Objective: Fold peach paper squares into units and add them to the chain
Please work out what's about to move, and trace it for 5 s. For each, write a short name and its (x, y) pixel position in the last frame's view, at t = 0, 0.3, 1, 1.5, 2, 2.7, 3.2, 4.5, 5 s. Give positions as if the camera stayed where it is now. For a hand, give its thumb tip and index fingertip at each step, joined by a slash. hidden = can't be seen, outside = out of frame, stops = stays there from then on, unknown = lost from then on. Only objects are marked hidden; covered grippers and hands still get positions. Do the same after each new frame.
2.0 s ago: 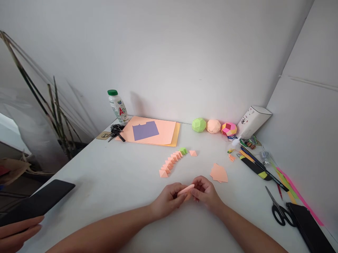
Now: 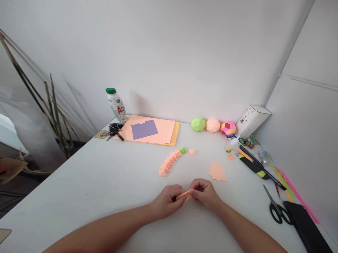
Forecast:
left hand: (186, 195)/(175, 203) (186, 195)/(175, 204) (186, 194)/(174, 201) (186, 195)/(174, 202) (186, 192)/(184, 200) (185, 187)/(186, 188) (186, 189)/(187, 191) (186, 190)/(182, 194) (185, 189)/(178, 194)
right hand: (189, 191)/(193, 193) (189, 192)/(193, 193) (190, 190)/(193, 192) (190, 191)/(193, 192) (192, 188)/(194, 190) (196, 180)/(195, 186) (186, 192)/(184, 191) (187, 193)/(186, 194) (188, 191)/(189, 194)

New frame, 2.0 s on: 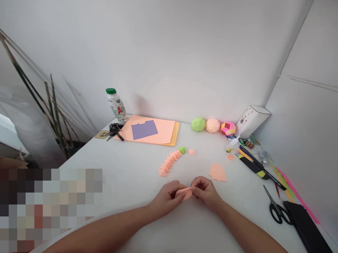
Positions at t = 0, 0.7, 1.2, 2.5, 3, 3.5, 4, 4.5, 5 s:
left hand: (185, 192)/(183, 200) (185, 187)/(186, 188) (186, 189)/(187, 191) (186, 190)/(181, 194) (185, 189)/(178, 194) (186, 192)/(181, 194) (183, 191)/(180, 192) (185, 195)/(183, 195) (180, 193)/(179, 192)
right hand: (191, 188)/(194, 190) (196, 180)/(195, 186) (186, 192)/(184, 191) (186, 193)/(186, 194) (188, 191)/(189, 194) (186, 192)/(188, 195) (187, 192)/(189, 195) (187, 192)/(189, 197) (190, 190)/(193, 194)

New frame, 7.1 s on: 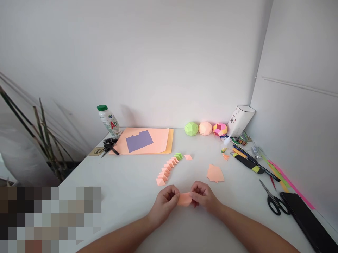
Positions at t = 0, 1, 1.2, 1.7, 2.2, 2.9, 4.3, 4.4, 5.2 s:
left hand: (181, 194)/(176, 199) (180, 193)/(176, 198) (181, 193)/(176, 198) (181, 191)/(177, 198) (180, 189)/(177, 196) (184, 197)/(183, 188) (184, 198)/(189, 200) (184, 197)/(189, 200) (184, 197)/(183, 208)
right hand: (190, 194)/(193, 196) (190, 192)/(194, 193) (190, 191)/(194, 193) (189, 190)/(191, 193) (189, 189)/(189, 189) (186, 197)/(184, 191) (187, 195)/(189, 193) (187, 194)/(188, 193) (187, 195)/(188, 196)

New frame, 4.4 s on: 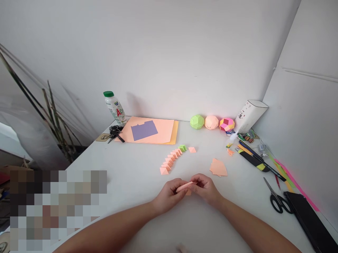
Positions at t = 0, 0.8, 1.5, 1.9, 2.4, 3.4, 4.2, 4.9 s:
left hand: (187, 188)/(191, 191) (188, 188)/(186, 198) (187, 187)/(188, 180) (187, 186)/(189, 185) (189, 187)/(189, 183) (188, 185)/(185, 189) (187, 184)/(183, 188) (184, 181)/(182, 184)
right hand: (190, 185)/(191, 184) (190, 186)/(191, 187) (195, 178)/(195, 185) (189, 187)/(189, 184) stops

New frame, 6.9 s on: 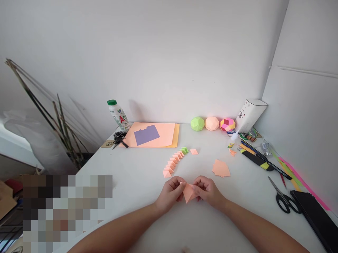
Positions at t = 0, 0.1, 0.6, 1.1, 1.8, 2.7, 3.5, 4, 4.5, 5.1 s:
left hand: (187, 182)/(184, 186) (186, 180)/(184, 181) (186, 181)/(185, 179) (184, 180)/(184, 179) (187, 185)/(188, 182) (187, 185)/(188, 182) (189, 188)/(189, 182) (189, 190)/(190, 183) (189, 187)/(189, 183) (189, 187)/(190, 191)
right hand: (193, 186)/(195, 188) (193, 185)/(196, 189) (193, 187)/(195, 188) (193, 186)/(193, 182) (193, 186)/(190, 185) (193, 185)/(191, 187) (192, 187)/(189, 186) (191, 188)/(188, 189) (190, 192)/(186, 189) (191, 189)/(189, 190)

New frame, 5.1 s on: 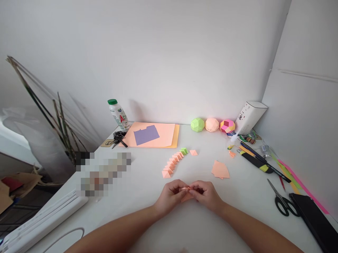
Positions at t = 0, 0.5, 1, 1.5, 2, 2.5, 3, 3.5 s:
left hand: (188, 189)/(189, 192) (188, 189)/(189, 193) (189, 189)/(188, 193) (190, 189)/(188, 195) (190, 189)/(187, 194) (190, 189)/(189, 195) (189, 188)/(183, 200) (187, 185)/(184, 190)
right hand: (190, 190)/(188, 192) (190, 189)/(190, 196) (191, 190)/(191, 197) (191, 191)/(194, 197) (191, 191)/(195, 198) (191, 190)/(192, 197) (193, 190)/(195, 197) (193, 190)/(197, 196)

